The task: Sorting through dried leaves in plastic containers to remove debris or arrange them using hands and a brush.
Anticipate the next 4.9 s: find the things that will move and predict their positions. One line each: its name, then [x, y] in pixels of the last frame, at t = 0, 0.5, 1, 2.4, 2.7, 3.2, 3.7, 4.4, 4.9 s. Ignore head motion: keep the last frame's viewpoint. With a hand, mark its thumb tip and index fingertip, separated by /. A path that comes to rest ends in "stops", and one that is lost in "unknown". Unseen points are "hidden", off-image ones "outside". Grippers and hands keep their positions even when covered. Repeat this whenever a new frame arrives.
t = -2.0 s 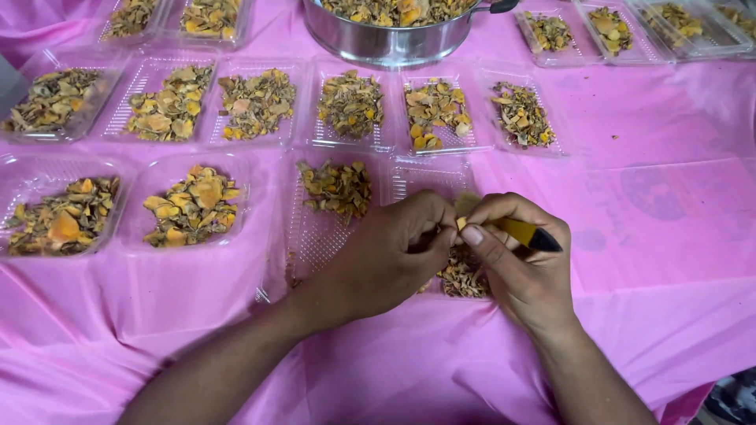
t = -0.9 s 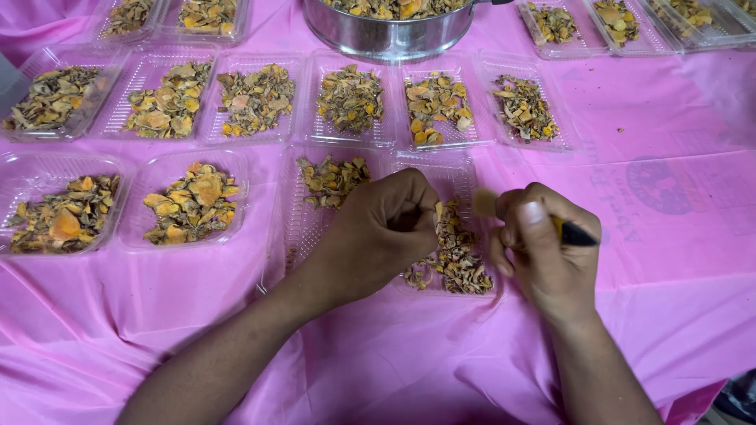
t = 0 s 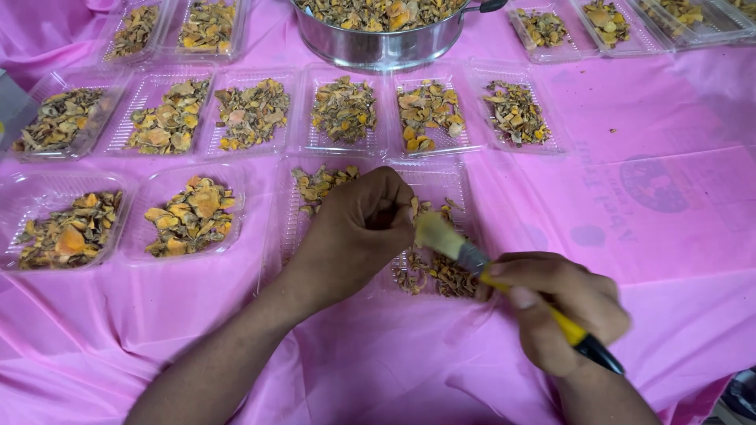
yellow-handled paintbrush: [510, 287] [459, 214] [475, 225] [503, 287] [533, 211] [468, 209] [488, 215] [478, 222] [477, 234]
small dried yellow slice: [415, 209] [427, 221] [435, 235] [408, 210] hidden hidden hidden hidden hidden
left hand: [404, 224]/[395, 223] [418, 248]/[403, 240] [419, 246]/[416, 248] [406, 215]/[397, 223] [330, 208]/[337, 212] [362, 207]/[368, 202] [423, 231]/[414, 245] [429, 229]/[427, 233] [426, 238]/[420, 242]
right hand: [513, 284]/[497, 272] [442, 228]/[434, 204] [444, 240]/[449, 234] [505, 290]/[503, 267] [519, 211]/[512, 205] [431, 239]/[423, 226] [436, 231]/[441, 224] [440, 232]/[442, 230] [438, 235]/[436, 230]

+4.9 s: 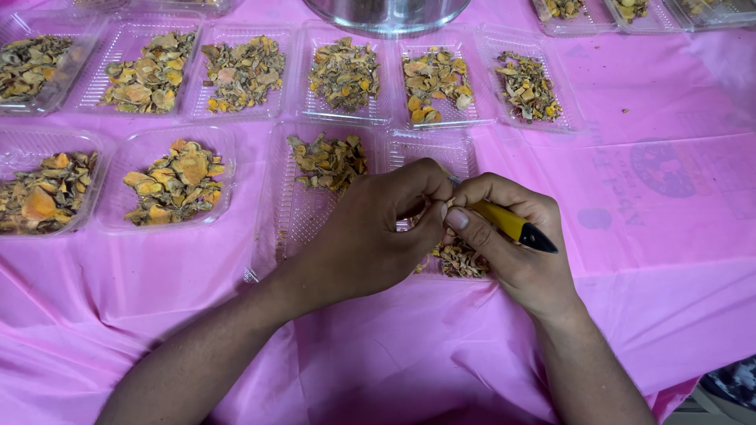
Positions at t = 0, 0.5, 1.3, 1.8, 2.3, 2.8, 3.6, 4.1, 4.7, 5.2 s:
yellow-handled paintbrush: [494, 214] [560, 242] [542, 202] [517, 201] [493, 213] [531, 291] [533, 185] [447, 174] [466, 173] [455, 160]
small dried tan slice: [449, 204] [429, 178] [436, 200] [438, 205] [452, 200] [432, 189] hidden hidden hidden hidden
left hand: [439, 216]/[434, 220] [413, 188]/[406, 198] [422, 214]/[421, 214] [435, 207]/[436, 217] [441, 206]/[442, 216] [422, 191]/[424, 201] [347, 182]/[347, 185] [372, 187]/[373, 184] [385, 196]/[388, 197] [381, 213]/[397, 204]
right hand: [451, 213]/[449, 208] [581, 269]/[536, 220] [532, 225]/[513, 197] [472, 216]/[477, 207] [459, 221]/[464, 215] [524, 288]/[507, 262] [529, 197]/[499, 200] [431, 212]/[414, 212] [439, 210]/[419, 192] [440, 206]/[421, 196]

